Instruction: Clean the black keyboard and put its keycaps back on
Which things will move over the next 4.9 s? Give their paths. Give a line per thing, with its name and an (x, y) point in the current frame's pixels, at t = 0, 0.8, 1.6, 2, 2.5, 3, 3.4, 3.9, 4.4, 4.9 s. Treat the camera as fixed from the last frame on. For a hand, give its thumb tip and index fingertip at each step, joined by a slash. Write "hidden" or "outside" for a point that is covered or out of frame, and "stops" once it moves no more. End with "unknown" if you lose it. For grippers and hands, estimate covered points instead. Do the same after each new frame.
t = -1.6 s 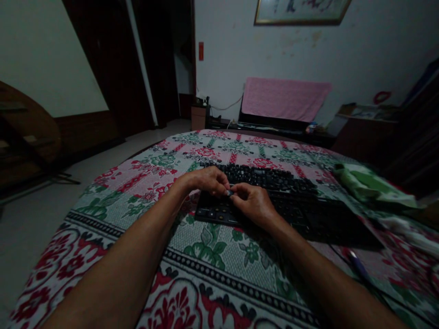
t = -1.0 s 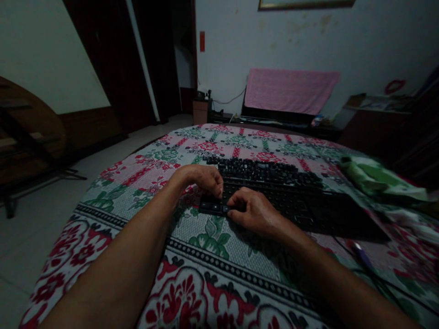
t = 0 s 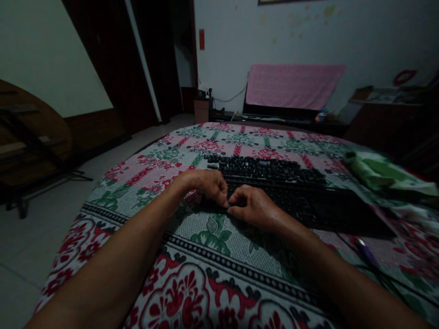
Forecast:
small black keycap: (227, 206) (228, 205) (229, 205) (228, 206) (227, 206) (227, 207) (227, 207) (228, 206) (229, 202) (233, 190)
left hand: (226, 206)/(222, 204) (228, 205)/(222, 204) (229, 206)/(222, 204) (228, 205)/(222, 204) (227, 206)/(222, 204) (228, 205)/(223, 204) (227, 205)/(223, 204) (227, 205)/(224, 204) (228, 203)/(224, 202) (235, 196)/(229, 197)
right hand: (232, 209)/(230, 204) (232, 209)/(230, 205) (235, 208)/(229, 205) (234, 209)/(231, 205) (234, 208)/(230, 207) (233, 207)/(230, 209) (233, 208)/(229, 209) (232, 208)/(230, 209) (234, 207)/(230, 204) (237, 194)/(229, 190)

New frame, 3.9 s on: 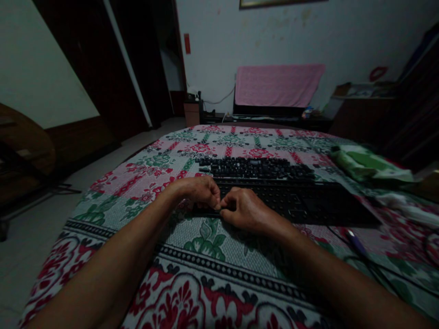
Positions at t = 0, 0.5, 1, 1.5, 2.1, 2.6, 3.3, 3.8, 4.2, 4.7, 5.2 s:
small black keycap: (220, 209) (221, 205) (224, 193) (225, 188) (224, 192) (220, 204) (221, 191) stops
left hand: (219, 209)/(216, 208) (220, 207)/(217, 206) (226, 199)/(220, 201) (226, 187)/(223, 195) (223, 189)/(217, 197) (213, 202)/(213, 201) (219, 191)/(219, 193) (223, 188)/(220, 195) (222, 191)/(219, 196) (225, 189)/(218, 198) (220, 196)/(222, 195)
right hand: (225, 211)/(223, 212) (226, 210)/(222, 207) (229, 196)/(220, 194) (228, 192)/(228, 185) (230, 195)/(224, 189) (227, 206)/(219, 202) (225, 198)/(219, 189) (220, 197)/(222, 191) (218, 199)/(220, 193) (215, 202)/(224, 197) (219, 202)/(221, 191)

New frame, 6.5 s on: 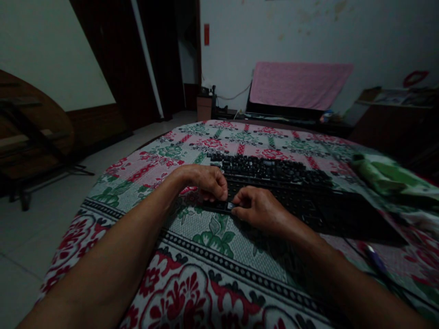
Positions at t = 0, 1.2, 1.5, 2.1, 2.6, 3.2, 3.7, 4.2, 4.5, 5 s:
long black spacebar keycap: hidden hidden hidden hidden (244, 175) (244, 175) (244, 175) (254, 174) (259, 174) (258, 181)
left hand: (224, 200)/(224, 201) (232, 207)/(227, 203) (231, 208)/(224, 203) (224, 191)/(218, 190) (226, 169)/(227, 167) (231, 171)/(231, 170) (231, 170)/(231, 171) (238, 167)/(237, 168) (245, 170)/(243, 168) (245, 178)/(243, 178)
right hand: (237, 209)/(235, 205) (234, 209)/(234, 208) (233, 209)/(234, 209) (241, 197)/(241, 201) (249, 193)/(248, 196) (251, 191)/(249, 194) (251, 191)/(249, 194) (269, 171)/(272, 163) (270, 170)/(267, 170) (262, 181)/(263, 185)

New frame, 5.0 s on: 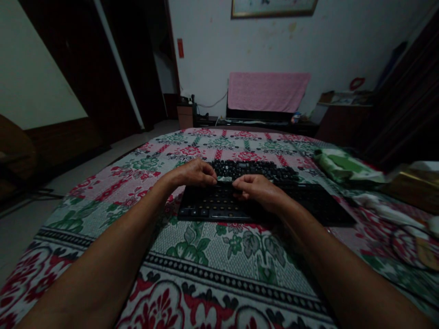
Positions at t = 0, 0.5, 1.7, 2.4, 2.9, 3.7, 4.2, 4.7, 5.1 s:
long black spacebar keycap: (225, 185) (227, 198) (230, 212) stops
left hand: (217, 183)/(216, 182) (217, 198)/(217, 197) (218, 210)/(221, 212) (217, 215)/(221, 214) (217, 217)/(221, 215) stops
right hand: (233, 184)/(234, 187) (236, 197)/(238, 200) (244, 214)/(242, 214) stops

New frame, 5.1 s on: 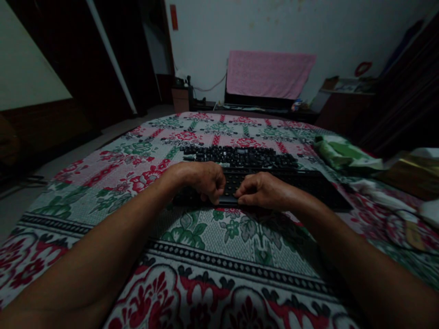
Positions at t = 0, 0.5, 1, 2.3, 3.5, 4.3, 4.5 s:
black keyboard: (260, 189) (260, 189) (260, 189) (252, 188) (246, 188) stops
long black spacebar keycap: (227, 200) (227, 201) (217, 200) stops
small black keycap: hidden hidden hidden hidden (233, 165) (239, 163) (244, 180)
left hand: (217, 203)/(218, 200) (217, 197)/(215, 198) (227, 189)/(225, 184) (228, 211)/(239, 176) (219, 169)/(221, 168) stops
right hand: (242, 202)/(237, 200) (242, 201)/(238, 201) (265, 172)/(259, 172) (259, 176)/(257, 170) (235, 164)/(232, 160) (241, 162)/(239, 158) (249, 183)/(245, 179)

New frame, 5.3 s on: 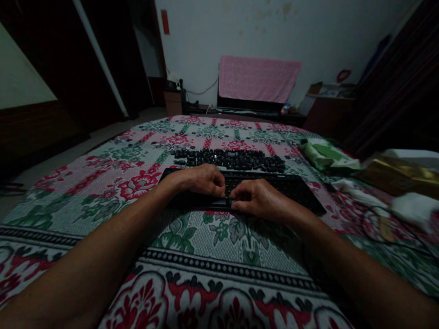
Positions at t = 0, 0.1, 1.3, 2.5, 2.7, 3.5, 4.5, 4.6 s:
left hand: (221, 194)/(221, 197) (223, 197)/(222, 199) (230, 202)/(222, 200) (219, 175)/(219, 174) stops
right hand: (235, 205)/(231, 202) (234, 206)/(232, 203) (236, 205)/(234, 203) (241, 170)/(237, 168) (236, 166)/(233, 164) (232, 169)/(229, 165) (236, 163)/(234, 161) (238, 170)/(236, 166)

